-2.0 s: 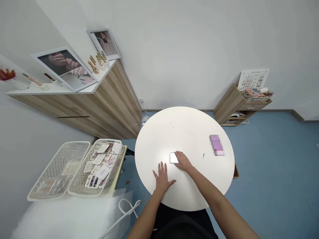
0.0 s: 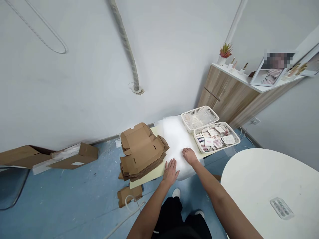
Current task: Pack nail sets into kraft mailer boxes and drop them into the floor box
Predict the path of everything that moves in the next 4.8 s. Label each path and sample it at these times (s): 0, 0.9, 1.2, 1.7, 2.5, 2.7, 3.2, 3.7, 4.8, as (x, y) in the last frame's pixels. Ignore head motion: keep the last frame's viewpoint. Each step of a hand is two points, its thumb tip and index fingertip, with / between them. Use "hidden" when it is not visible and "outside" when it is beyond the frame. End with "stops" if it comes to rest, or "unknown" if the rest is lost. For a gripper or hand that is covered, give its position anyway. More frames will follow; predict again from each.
small clear nail set case: (282, 208) (282, 208) (282, 208) (282, 208) (277, 199) (288, 205) (265, 216) (276, 227) (271, 221)
white foam wrapping sheet: (178, 145) (185, 148) (221, 170) (256, 195) (253, 194) (256, 198) (269, 214) (279, 225) (274, 222)
left hand: (178, 170)/(177, 160) (195, 169)/(199, 162) (225, 193)/(231, 189) (236, 203)/(244, 202) (229, 195)/(241, 198) (234, 198)/(246, 204) (243, 216)/(253, 221) (256, 218)/(253, 219) (255, 216)/(270, 222)
right hand: (184, 154)/(182, 154) (209, 169)/(206, 166) (253, 203)/(244, 194) outside/(262, 226) (273, 203)/(281, 197) (282, 207)/(293, 203) (262, 223)/(269, 211) (275, 237)/(280, 233) (273, 235)/(275, 225)

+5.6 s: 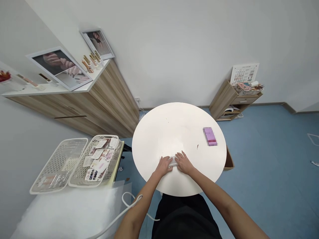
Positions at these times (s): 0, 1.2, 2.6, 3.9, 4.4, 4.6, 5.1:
white foam wrapping sheet: (173, 159) (171, 151) (170, 158) (173, 150) (173, 147) (173, 146) (170, 146)
left hand: (171, 167)/(173, 159) (168, 154)/(171, 148) (165, 165)/(158, 159) (176, 167)/(177, 158) (173, 154)/(174, 152) (171, 149)/(172, 146) (170, 159)/(172, 151)
right hand: (178, 165)/(174, 160) (175, 153)/(172, 148) (180, 170)/(175, 161) (182, 165)/(174, 154) (176, 154)/(176, 153) (174, 150)/(175, 148) (175, 147)/(174, 145)

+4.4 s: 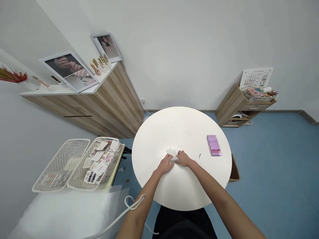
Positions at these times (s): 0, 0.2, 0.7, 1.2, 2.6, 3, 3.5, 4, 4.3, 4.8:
white foam wrapping sheet: (173, 155) (174, 154) (174, 154) (178, 148) hidden (184, 134) stops
kraft mailer box: hidden hidden hidden outside outside outside outside (150, 181) (165, 169) (169, 169)
left hand: (173, 163)/(175, 160) (171, 157)/(173, 153) (169, 167)/(173, 159) (169, 167)/(169, 156) outside outside outside (148, 187)/(155, 181) (160, 184)/(166, 180) (162, 187)/(168, 183)
right hand: (176, 162)/(176, 161) (175, 157)/(175, 155) (176, 155)/(175, 152) (177, 156)/(176, 150) outside outside outside (168, 166)/(168, 169) (179, 174)/(178, 177) (179, 184)/(179, 186)

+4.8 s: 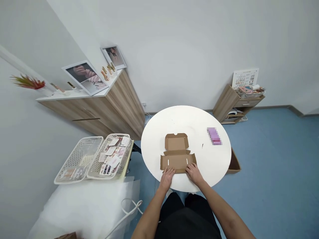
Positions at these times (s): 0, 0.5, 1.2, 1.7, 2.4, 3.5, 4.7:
left hand: (171, 174)/(176, 170) (175, 168)/(180, 168) (179, 170)/(184, 160) (181, 166)/(185, 163) (183, 164)/(181, 152) (185, 166)/(182, 152) (186, 167)/(181, 150)
right hand: (187, 170)/(186, 172) (188, 166)/(188, 167) (189, 148)/(189, 146) (187, 145)/(187, 146) (189, 149)/(188, 150) (201, 157)/(199, 154) (188, 157)/(190, 159)

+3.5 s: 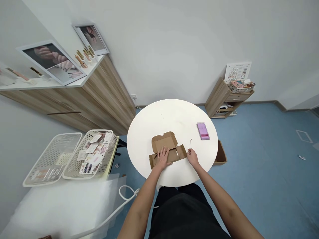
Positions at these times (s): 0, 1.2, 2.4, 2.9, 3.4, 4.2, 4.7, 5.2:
left hand: (172, 163)/(169, 148) (172, 163)/(168, 147) (174, 164)/(170, 148) (169, 162)/(167, 148) (158, 162)/(158, 161) (159, 159)/(161, 153) (157, 159)/(156, 151) (155, 159)/(158, 159)
right hand: (188, 154)/(186, 150) (175, 154)/(177, 155) (178, 155)/(179, 156) (173, 167)/(171, 150) stops

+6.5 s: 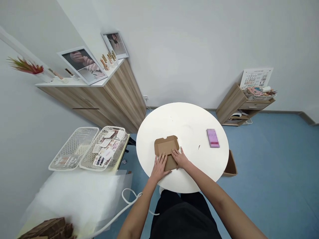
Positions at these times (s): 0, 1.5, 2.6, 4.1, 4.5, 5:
white foam wrapping sheet: (187, 131) (178, 146) (188, 150) (188, 149) (187, 154) (186, 149)
kraft mailer box: (167, 153) (169, 145) (186, 143) (189, 153) (189, 158) (188, 153)
left hand: (171, 169)/(168, 155) (175, 159)/(168, 146) (183, 150)/(180, 141) (178, 159)/(183, 151) (180, 169)/(181, 156) (181, 161)/(178, 153)
right hand: (176, 169)/(170, 153) (180, 147)/(181, 144) (199, 139)/(200, 140) (203, 159)/(197, 150) (203, 168)/(196, 156) (202, 158)/(199, 149)

